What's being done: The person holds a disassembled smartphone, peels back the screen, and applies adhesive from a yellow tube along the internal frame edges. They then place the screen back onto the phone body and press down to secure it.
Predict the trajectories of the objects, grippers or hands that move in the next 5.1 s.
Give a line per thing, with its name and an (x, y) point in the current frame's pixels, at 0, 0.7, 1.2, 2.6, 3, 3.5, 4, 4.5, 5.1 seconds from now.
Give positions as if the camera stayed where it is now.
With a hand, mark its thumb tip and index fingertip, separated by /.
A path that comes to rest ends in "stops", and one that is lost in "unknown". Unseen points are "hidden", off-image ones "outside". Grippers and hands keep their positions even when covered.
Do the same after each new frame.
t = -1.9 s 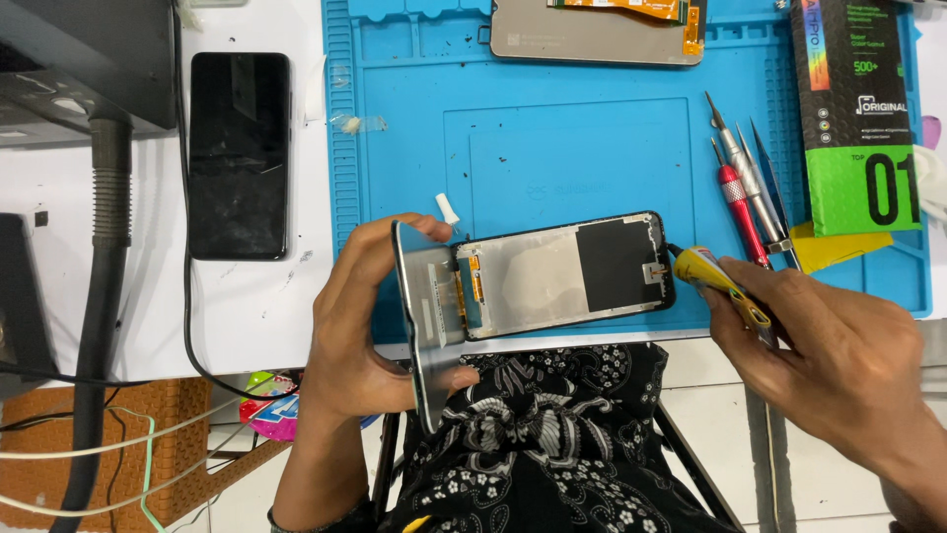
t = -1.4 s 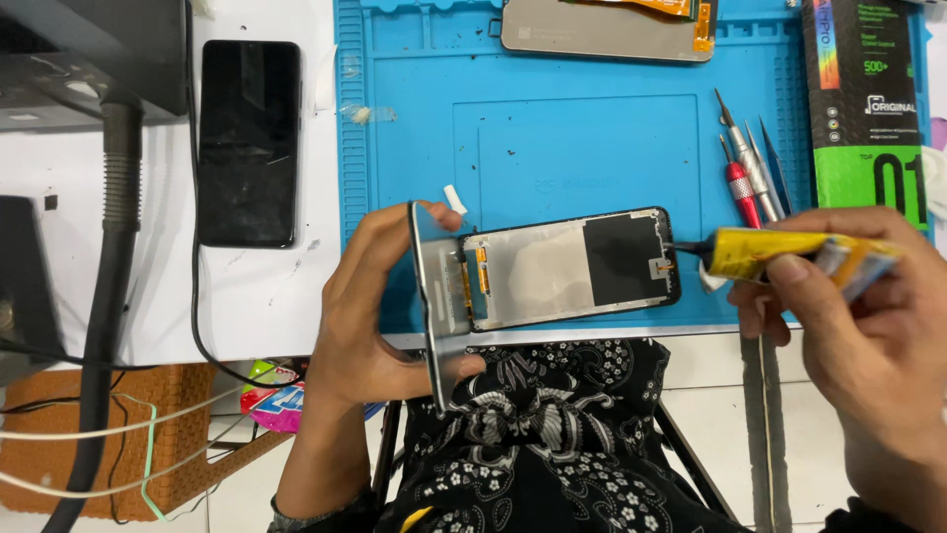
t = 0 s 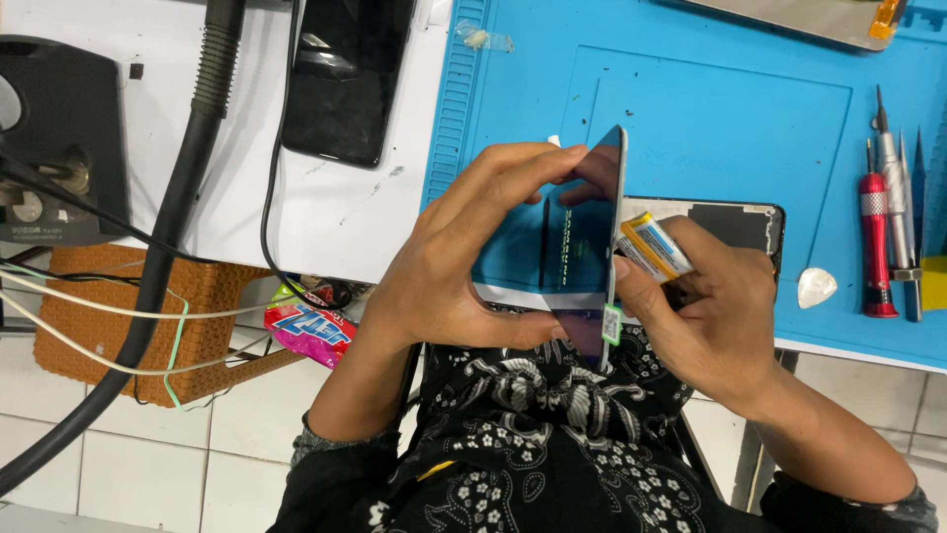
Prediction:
yellow adhesive tube: (645, 252) (650, 259) (663, 265) (786, 277) (822, 279) (870, 280) (873, 267) (857, 252) (847, 242)
Samsung phone screen panel: (589, 247) (590, 249) (583, 252) (552, 259) (546, 259) (532, 257) stops
left hand: (575, 339)/(574, 169) (573, 338)/(572, 172) (574, 338)/(572, 175) (583, 341)/(571, 174) (584, 340)/(567, 181) (584, 338)/(561, 184) (585, 338)/(564, 198) (586, 340)/(563, 191) (591, 335)/(567, 200)
right hand: (618, 272)/(633, 266) (633, 271)/(646, 264) (657, 272)/(670, 284) (779, 279)/(799, 314) (814, 282)/(834, 318) (859, 283)/(864, 308) (862, 276)/(866, 291) (843, 265)/(844, 249) (836, 250)/(832, 251)

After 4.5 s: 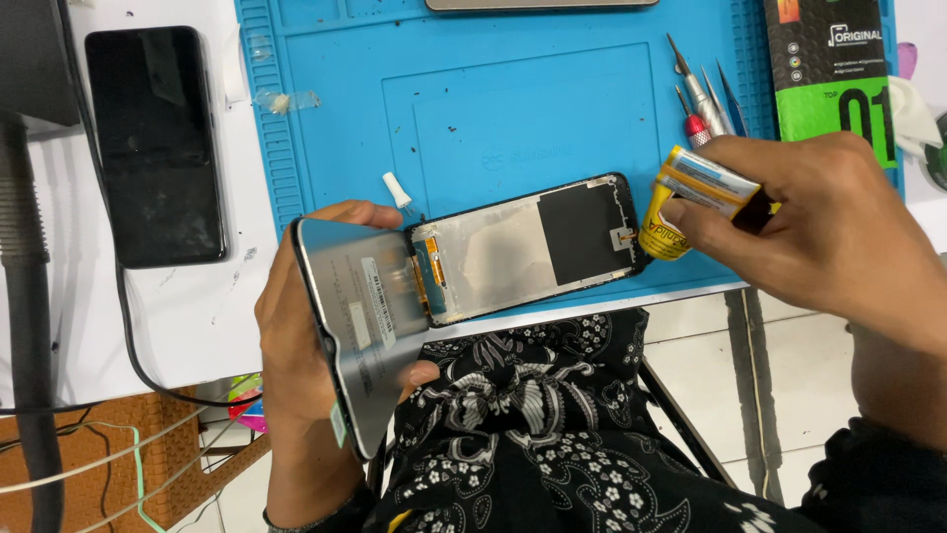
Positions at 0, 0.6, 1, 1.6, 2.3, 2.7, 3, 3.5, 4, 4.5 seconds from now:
yellow adhesive tube: (688, 201) (677, 195) (681, 177) (694, 173) (613, 83) (586, 82) stops
left hand: (437, 385)/(379, 243) (435, 381)/(385, 251) (436, 382)/(383, 253) (436, 384)/(383, 247) (438, 386)/(364, 231) (435, 385)/(365, 230) (439, 378)/(362, 225) (433, 377)/(357, 224) (436, 373)/(360, 221) (444, 380)/(366, 228)
right hand: (676, 219)/(679, 201) (667, 206)/(668, 206) (658, 190)/(671, 211) (678, 180)/(674, 182) (600, 75)/(581, 46) (681, 62)/(635, 51) (724, 237)/(662, 236) (709, 235)/(649, 233) (705, 242)/(651, 230) (748, 183)/(710, 167)

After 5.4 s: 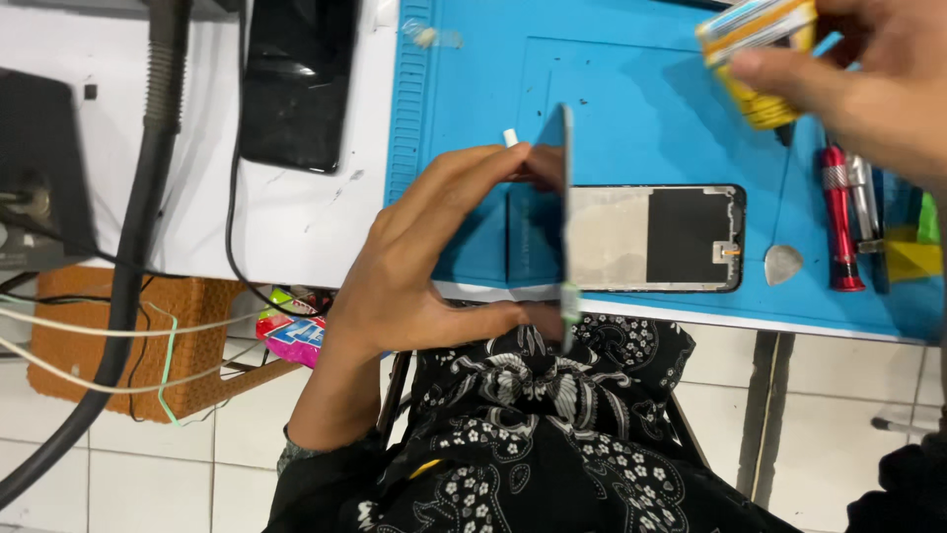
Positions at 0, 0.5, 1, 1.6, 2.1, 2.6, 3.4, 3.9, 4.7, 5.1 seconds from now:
yellow adhesive tube: (761, 62) (914, 288) (898, 269) (891, 264) (811, 243) (653, 202) (498, 244) (500, 244) (499, 241) (501, 236)
Samsung phone screen panel: (546, 227) (703, 242) (687, 270) (660, 266) (653, 266) (642, 271) (633, 284) stops
left hand: (538, 315)/(517, 162) (600, 329)/(591, 187) (630, 331)/(643, 200) (614, 504)/(686, 387) (601, 473)/(645, 295) (601, 471)/(640, 301) (592, 472)/(650, 300) stops
right hand: (741, 78)/(756, 59) (850, 178)/(773, 140) (887, 274)/(869, 221) (877, 267)/(857, 229) unknown

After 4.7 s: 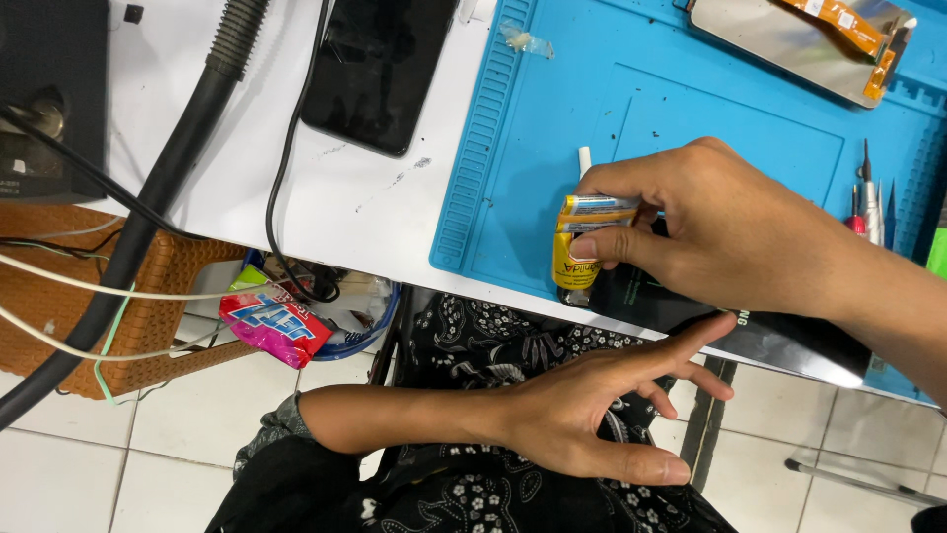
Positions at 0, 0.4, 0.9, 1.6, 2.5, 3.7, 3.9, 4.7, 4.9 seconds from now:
yellow adhesive tube: (586, 240) (590, 236) (595, 231) (605, 215) (616, 189) (632, 156) (635, 151) (644, 143) (645, 144)
right hand: (576, 255)/(568, 249) (579, 252)/(586, 253) (584, 248)/(597, 247) (590, 232)/(641, 248) (602, 205)/(620, 226) (618, 171)/(625, 186) (620, 167)/(627, 180) (631, 158)/(647, 170) (634, 160)/(652, 171)

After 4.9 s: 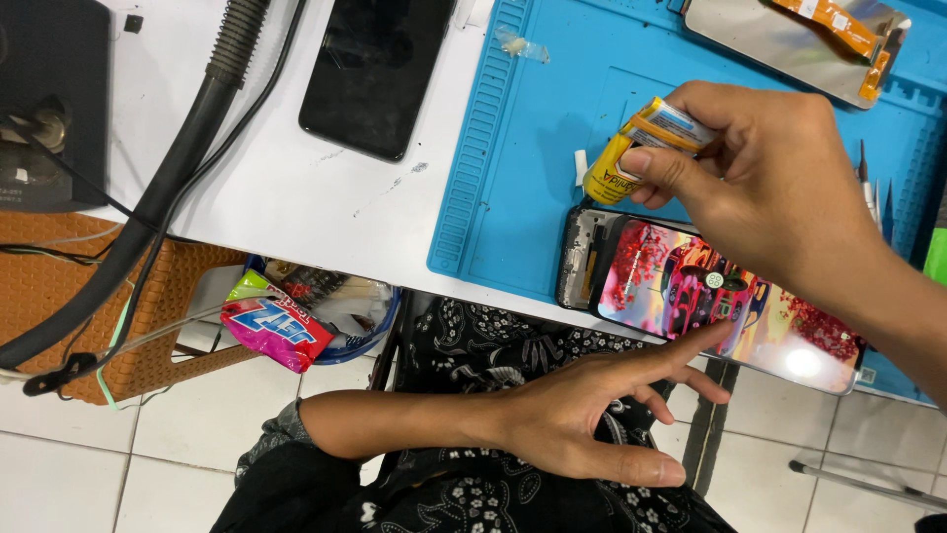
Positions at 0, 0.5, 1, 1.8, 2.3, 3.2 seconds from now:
yellow adhesive tube: (641, 150) (737, 64) (648, 87) stops
Samsung phone screen panel: (729, 303) (738, 307) (746, 306) stops
small white glue cap with pin: (580, 167) (580, 167) (580, 167) (740, 111) (719, 160) (716, 158)
right hand: (629, 166)/(647, 176) (722, 60)/(755, 21) (642, 64)/outside (754, 145)/(765, 80) (728, 187)/(742, 180) (725, 186)/(737, 177)

